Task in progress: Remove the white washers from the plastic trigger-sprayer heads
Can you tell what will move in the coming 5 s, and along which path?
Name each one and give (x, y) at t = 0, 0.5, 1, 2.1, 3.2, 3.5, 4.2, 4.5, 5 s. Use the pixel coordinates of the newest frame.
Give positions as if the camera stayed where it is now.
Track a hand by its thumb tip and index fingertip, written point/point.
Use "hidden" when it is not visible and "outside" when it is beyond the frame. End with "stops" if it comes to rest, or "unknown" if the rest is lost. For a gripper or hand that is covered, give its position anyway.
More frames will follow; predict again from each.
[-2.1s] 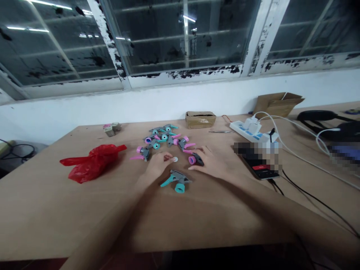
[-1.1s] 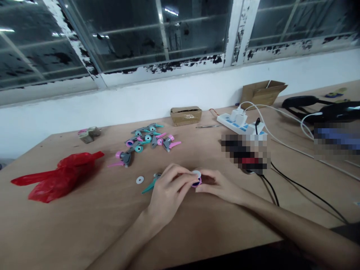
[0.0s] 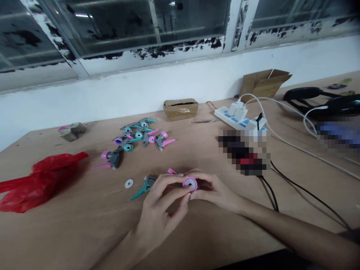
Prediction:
pink and grey trigger-sprayer head: (190, 184) (193, 187) (192, 188) (193, 186) (199, 133) stops
teal and grey trigger-sprayer head: (147, 185) (147, 185) (147, 185) (147, 185) (147, 185) (152, 193) (180, 171) stops
white washer: (129, 184) (129, 184) (129, 184) (129, 184) (129, 186) (130, 186) (180, 175) stops
left hand: (184, 195)/(197, 190) (185, 188)/(191, 189) (186, 189)/(188, 190) (186, 193)/(190, 188) (128, 189)/(127, 180) (135, 187)/(131, 187) (178, 172)/(182, 175) stops
right hand: (190, 199)/(182, 184) (188, 203)/(182, 182) (188, 201)/(183, 178) (191, 194)/(187, 180) (174, 178)/(169, 152) (157, 220)/(146, 195) (178, 186)/(177, 174) stops

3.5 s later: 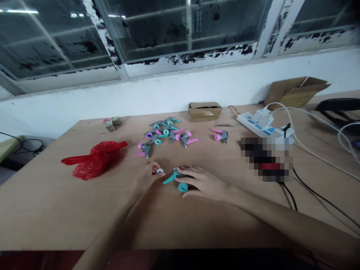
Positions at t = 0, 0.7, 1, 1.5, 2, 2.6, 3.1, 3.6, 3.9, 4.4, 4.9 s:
teal and grey trigger-sprayer head: (181, 179) (206, 165) (207, 164) (207, 163) (207, 163) (209, 162) (208, 163) (208, 164) (211, 164) (214, 161) (225, 148)
white washer: (160, 172) (208, 166) (207, 166) (208, 167) (209, 167) (211, 167) (210, 168) (210, 169) (211, 169) (213, 164) (221, 150)
left hand: (164, 173)/(160, 172) (207, 164)/(210, 167) (206, 165)/(208, 168) (207, 165)/(207, 167) (211, 167)/(209, 166) (208, 168)/(213, 170) (207, 170)/(209, 172) (204, 173)/(205, 173) (207, 173)/(210, 169) (209, 170)/(216, 168) (186, 148)/(183, 143)
right hand: (185, 200)/(176, 180) (204, 176)/(203, 167) (205, 177)/(203, 166) (206, 177)/(203, 166) (206, 178)/(205, 168) (208, 175)/(207, 169) (208, 175)/(207, 169) (207, 175)/(206, 169) (208, 175)/(208, 168) (210, 172)/(210, 164) (222, 153)/(221, 144)

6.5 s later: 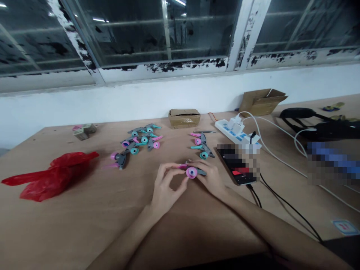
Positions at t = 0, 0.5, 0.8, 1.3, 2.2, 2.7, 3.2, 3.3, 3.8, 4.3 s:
pink and grey trigger-sprayer head: (192, 172) (191, 174) (201, 163) (181, 157) (185, 168) (174, 172) (184, 171) (178, 172) (192, 168) (194, 174)
white washer: (192, 173) (190, 175) hidden hidden hidden hidden hidden hidden (187, 167) (189, 172)
left hand: (183, 177)/(184, 173) (190, 182)/(190, 176) (182, 171)/(183, 169) (169, 162)/(178, 163) (176, 164)/(186, 168) (172, 164)/(181, 165) (174, 164)/(183, 167) (175, 164)/(184, 168) (187, 179)/(179, 165) (189, 181)/(188, 172)
right hand: (194, 172)/(186, 166) (192, 176)/(186, 169) (196, 167)/(202, 156) (167, 167)/(177, 161) (185, 164)/(186, 159) (177, 176)/(170, 167) (182, 173)/(177, 164) (183, 173)/(177, 164) (194, 161)/(189, 164) (194, 168)/(200, 180)

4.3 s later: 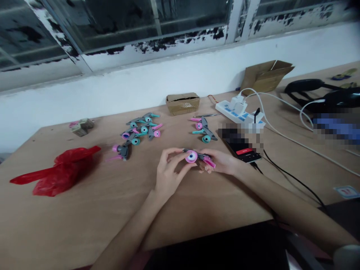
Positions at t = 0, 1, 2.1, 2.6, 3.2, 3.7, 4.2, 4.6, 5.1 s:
pink and grey trigger-sprayer head: (197, 157) (195, 156) (198, 152) (199, 157) (198, 158) (195, 157) (193, 161) stops
white washer: (191, 156) (189, 155) (190, 160) (183, 159) (184, 156) (189, 156) (189, 159) stops
left hand: (192, 164)/(190, 156) (192, 162)/(191, 155) (186, 160)/(187, 161) (182, 159)/(184, 159) (181, 156)/(182, 156) (186, 156)/(187, 155) (186, 157)/(185, 158) (187, 158)/(185, 157) (191, 160)/(189, 159)
right hand: (197, 152)/(203, 163) (195, 149)/(199, 163) (198, 144)/(201, 155) (200, 150)/(199, 142) (196, 162)/(191, 155) (194, 162)/(190, 151) (192, 164)/(188, 155) stops

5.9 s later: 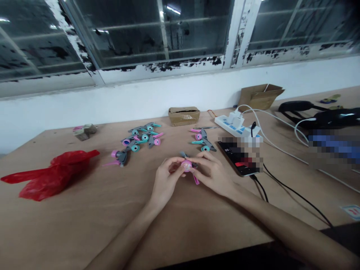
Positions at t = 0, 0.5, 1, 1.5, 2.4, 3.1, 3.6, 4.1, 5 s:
pink and grey trigger-sprayer head: (188, 167) (190, 169) (189, 167) (191, 161) (188, 143) stops
white washer: (187, 166) (188, 168) (186, 166) (188, 159) (184, 144) stops
pink and grey trigger-sprayer head: (155, 140) (155, 140) (155, 140) (155, 140) (166, 146) (196, 174) (206, 162) (207, 166) (203, 177)
left hand: (187, 165)/(186, 163) (187, 170)/(187, 166) (185, 166)/(187, 164) (178, 162)/(182, 159) (169, 150)/(168, 143) (198, 184)/(192, 174) (190, 178)/(188, 172) (194, 183)/(193, 178) (200, 191)/(202, 178)
right hand: (191, 170)/(185, 161) (191, 170)/(188, 166) (191, 167)/(187, 165) (189, 165)/(186, 159) (193, 160)/(191, 160) (193, 169)/(189, 162) (198, 163)/(197, 156) (200, 154)/(198, 158) (194, 164)/(192, 170)

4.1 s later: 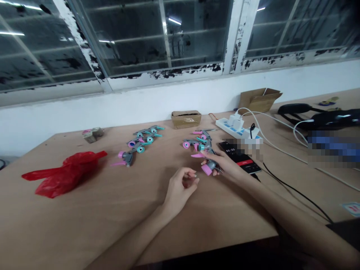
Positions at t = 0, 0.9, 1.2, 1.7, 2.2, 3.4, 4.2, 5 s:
pink and grey trigger-sprayer head: (209, 164) (205, 175) (205, 174) (203, 176) (204, 173) (202, 176) (202, 177) (205, 175)
left hand: (197, 181)/(196, 176) (203, 187)/(204, 175) (201, 184)/(204, 175) (196, 179)/(201, 177) (196, 181)/(203, 174) (195, 179)/(200, 176) (194, 182)/(200, 179) (197, 182)/(200, 179)
right hand: (202, 153)/(201, 158) (196, 163)/(195, 169) (196, 164)/(194, 170) (194, 165)/(196, 172) (195, 161)/(200, 170) (195, 165)/(197, 172) stops

